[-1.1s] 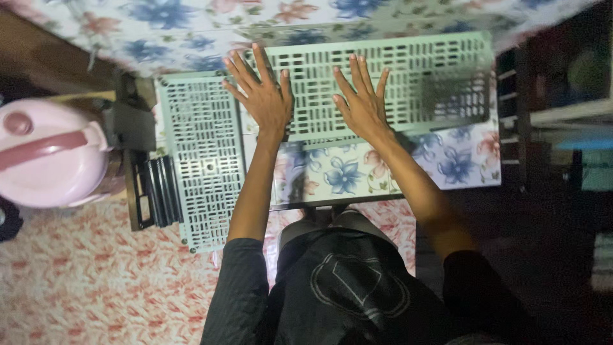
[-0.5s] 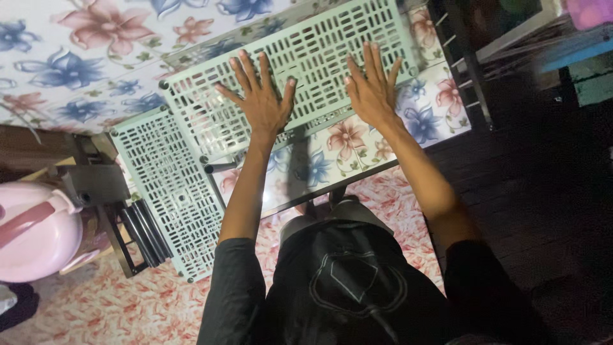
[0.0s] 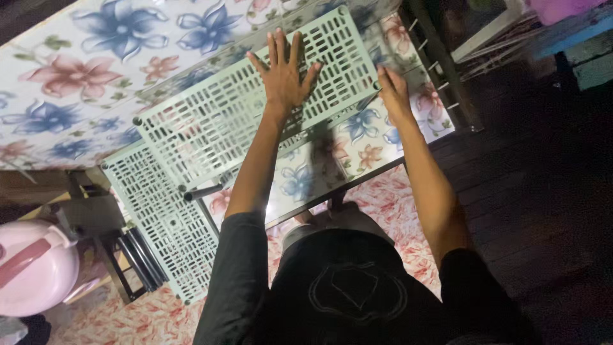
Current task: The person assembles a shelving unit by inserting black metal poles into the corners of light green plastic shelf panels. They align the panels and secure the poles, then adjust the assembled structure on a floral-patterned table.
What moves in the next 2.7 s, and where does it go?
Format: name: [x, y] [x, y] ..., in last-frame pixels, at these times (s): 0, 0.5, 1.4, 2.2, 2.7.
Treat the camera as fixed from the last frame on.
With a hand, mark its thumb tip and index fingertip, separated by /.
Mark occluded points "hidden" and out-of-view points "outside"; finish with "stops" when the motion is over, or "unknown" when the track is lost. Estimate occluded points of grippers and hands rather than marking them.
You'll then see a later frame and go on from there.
light green perforated plastic shelf panel: [259, 104] [252, 107] [251, 106] stops
left hand: [317, 63]/[296, 31] [337, 38]/[314, 15] [334, 36]/[318, 13] [334, 36]/[323, 8] [329, 34]/[322, 6]
right hand: [378, 70]/[373, 68] [374, 84]/[369, 88] [370, 91]/[365, 84] [373, 92]/[366, 86] [371, 97]/[363, 86]

